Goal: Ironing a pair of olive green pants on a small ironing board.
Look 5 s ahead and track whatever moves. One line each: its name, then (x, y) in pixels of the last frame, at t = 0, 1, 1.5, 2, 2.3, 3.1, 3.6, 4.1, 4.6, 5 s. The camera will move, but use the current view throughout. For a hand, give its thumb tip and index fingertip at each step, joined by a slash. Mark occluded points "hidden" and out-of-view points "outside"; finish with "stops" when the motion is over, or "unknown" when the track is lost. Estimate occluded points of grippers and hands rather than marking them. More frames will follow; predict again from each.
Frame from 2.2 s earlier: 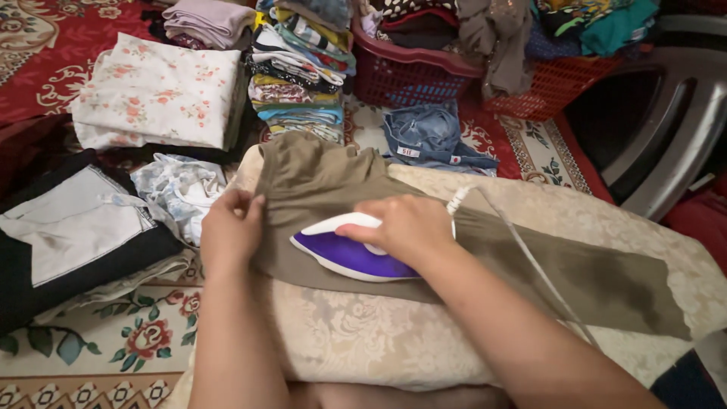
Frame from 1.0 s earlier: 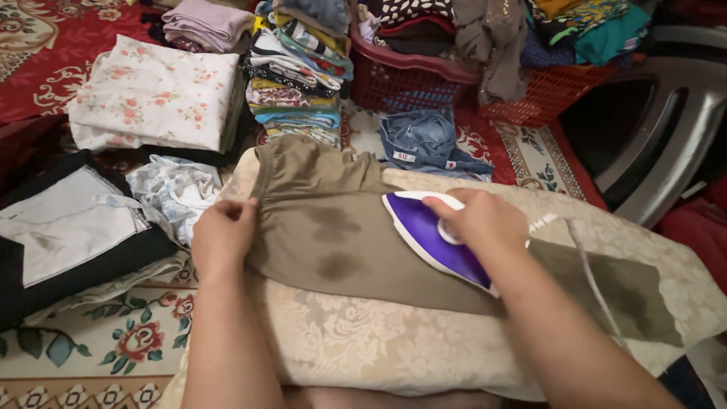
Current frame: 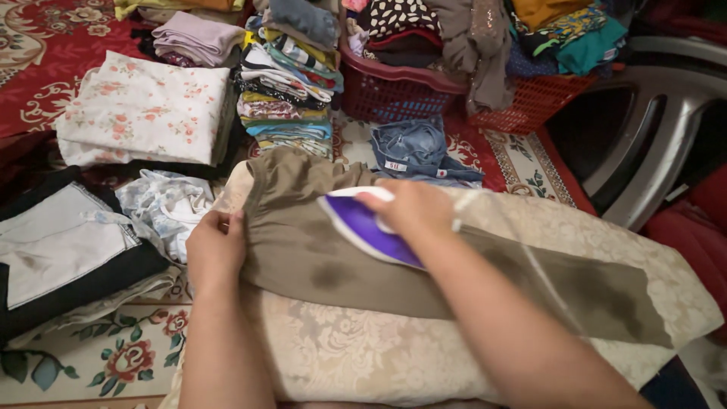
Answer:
purple and white iron: (384, 225) (316, 231) (314, 246) (316, 268) (320, 286) (478, 306) (459, 303) (366, 286) (533, 298) (433, 258)
olive green pants: (384, 276) (364, 276) (429, 249) (433, 252) (428, 247) (389, 255) (383, 253) (379, 229) (394, 256) (382, 261)
left hand: (238, 214)/(230, 225) (233, 235)/(220, 250) (224, 254)/(217, 260) (220, 256)/(215, 258) (223, 255)/(218, 258) (241, 242)/(215, 255) (249, 221)/(221, 234) (249, 224)/(223, 234) (258, 219)/(224, 212) (317, 228)/(316, 217)
right hand: (357, 197)/(378, 191) (286, 209)/(306, 197) (288, 226)/(309, 212) (296, 268)/(316, 237) (296, 287)/(318, 255) (463, 295)/(481, 271) (446, 292)/(460, 271) (348, 272)/(367, 254) (520, 275)/(545, 265) (413, 239)/(432, 224)

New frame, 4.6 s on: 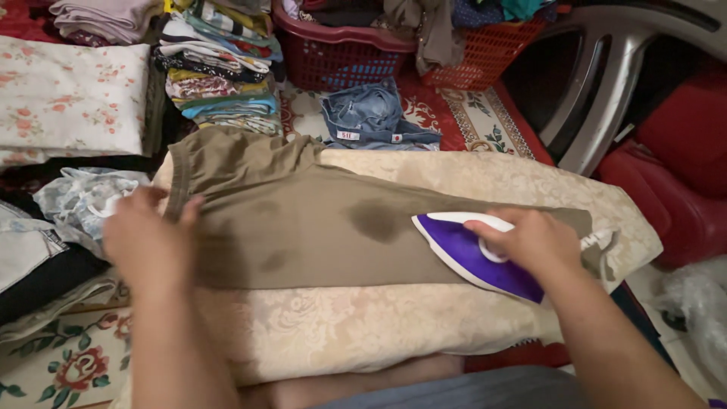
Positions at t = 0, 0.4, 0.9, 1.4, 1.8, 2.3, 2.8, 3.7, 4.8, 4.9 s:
purple and white iron: (482, 250) (381, 224) (393, 213) (475, 226) (487, 243) (450, 228) (372, 193) (595, 258) (425, 278) (409, 277)
left hand: (195, 205)/(154, 202) (261, 207)/(260, 197) (247, 211)/(246, 198) (262, 213)/(249, 196) (302, 202)/(312, 178) (310, 161)/(302, 157) (280, 177)/(278, 146) (366, 305)/(376, 253) (231, 291)/(256, 233) (231, 294)/(250, 231)
right hand: (467, 229)/(492, 217) (358, 206)/(379, 190) (368, 184)/(393, 178) (460, 192)/(489, 191) (475, 218)/(494, 212) (433, 206)/(449, 198) (350, 171)/(370, 172) (594, 221)/(611, 226) (418, 280)/(424, 250) (399, 276)/(406, 248)

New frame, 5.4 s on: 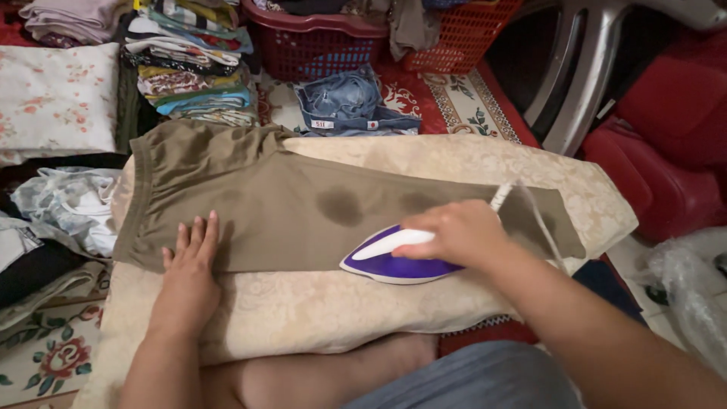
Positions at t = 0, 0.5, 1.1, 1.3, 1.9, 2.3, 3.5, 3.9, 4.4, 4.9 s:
purple and white iron: (404, 256) (381, 260) (544, 253) (496, 248) (495, 222) (584, 233) (475, 216) (467, 204) (586, 215) (468, 217)
left hand: (204, 276)/(213, 215) (205, 277)/(208, 215) (290, 285)/(303, 236) (337, 293)/(341, 254) (376, 273)/(374, 243) (422, 251)/(412, 223) (397, 238)/(390, 215) (392, 236)/(384, 216) stops
right hand: (400, 260)/(408, 230) (371, 260)/(381, 234) (541, 241)/(550, 221) (483, 237)/(493, 220) (483, 195)/(502, 198) (579, 195)/(597, 198) (458, 199)/(467, 188) (449, 182)/(462, 177) (580, 178)/(602, 183) (449, 193)/(464, 189)

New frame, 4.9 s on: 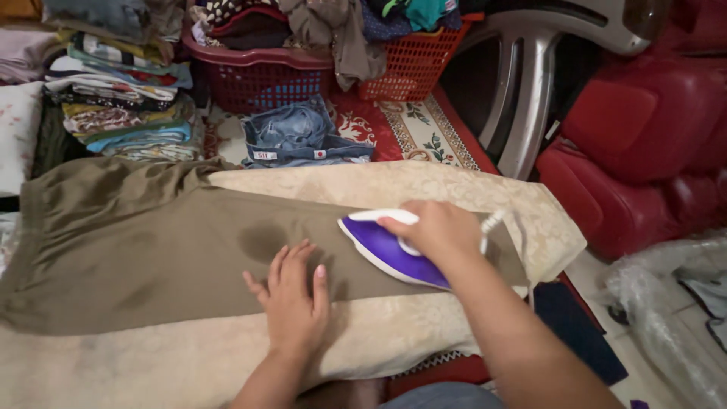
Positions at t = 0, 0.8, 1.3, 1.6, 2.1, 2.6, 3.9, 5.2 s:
purple and white iron: (402, 248) (315, 252) (289, 237) (294, 250) (330, 250) (507, 254) (531, 277) (497, 227)
left hand: (319, 271)/(309, 248) (295, 280)/(264, 249) (264, 282)/(236, 255) (266, 284)/(236, 255) (271, 281)/(244, 252) (334, 280)/(322, 250) (330, 288)/(333, 282) (319, 287)/(330, 277)
right hand: (379, 224)/(399, 217) (295, 240)/(313, 218) (266, 219)/(291, 202) (275, 237)/(296, 219) (305, 233)/(329, 220) (488, 215)/(510, 216) (506, 269)/(511, 248) (466, 212)/(479, 197)

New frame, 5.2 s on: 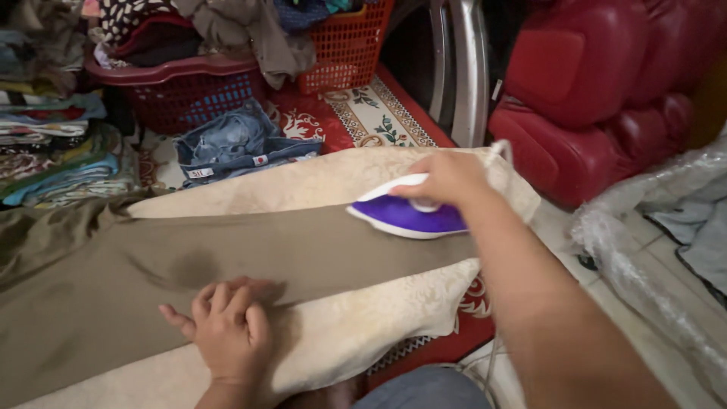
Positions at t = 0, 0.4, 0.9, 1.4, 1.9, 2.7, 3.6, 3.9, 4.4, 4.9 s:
purple and white iron: (413, 210) (333, 222) (471, 217) (363, 254) (473, 200) (498, 188) stops
olive green pants: (161, 282) (161, 282) (161, 282) (161, 282) (161, 282) (161, 280) (195, 275) (203, 299) (229, 314) (233, 314)
left hand: (251, 306)/(263, 293) (249, 295)/(251, 285) (260, 295)/(257, 281) (238, 292)/(234, 271) (268, 301)/(254, 275) (280, 314)/(279, 281) (32, 392)/(23, 333) outside/(13, 372) outside outside
right hand: (394, 198)/(410, 179) (306, 210)/(330, 196) (448, 195)/(469, 184) (338, 245)/(359, 223) (449, 173)/(476, 166) (481, 250)/(478, 249) (484, 257)/(485, 246) (516, 250)/(519, 241) (356, 259)/(341, 241) (312, 281)/(312, 278)

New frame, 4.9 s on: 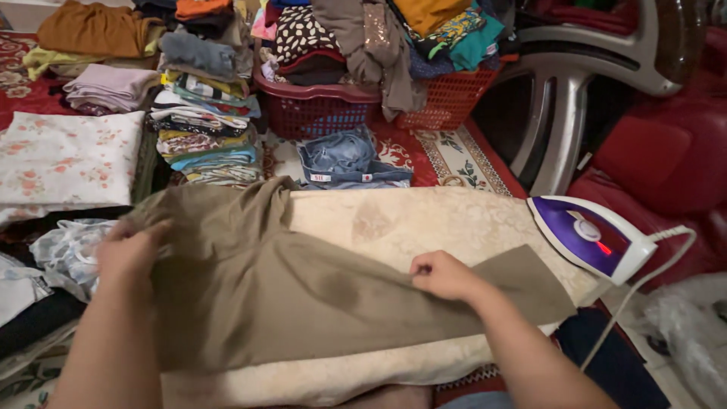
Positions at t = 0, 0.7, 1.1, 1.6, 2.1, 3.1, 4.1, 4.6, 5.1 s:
olive green pants: (309, 298) (292, 287) (342, 265) (316, 217) (323, 270) (306, 258) (301, 264) (331, 259) (334, 261)
left hand: (166, 224)/(142, 226) (290, 186)/(296, 118) (432, 196)/(478, 109) (183, 103)/outside (194, 230)/(188, 211) (288, 314)/(305, 259) (364, 297)/(357, 253) (465, 249)/(452, 235) (485, 239)/(475, 242)
right hand: (418, 283)/(415, 280) (422, 271)/(406, 256) (435, 213)/(423, 165) (467, 243)/(457, 230) (517, 209)/(516, 206) (465, 236)/(463, 235) (502, 255)/(504, 251) (506, 250)/(511, 234) (526, 249)/(523, 247)

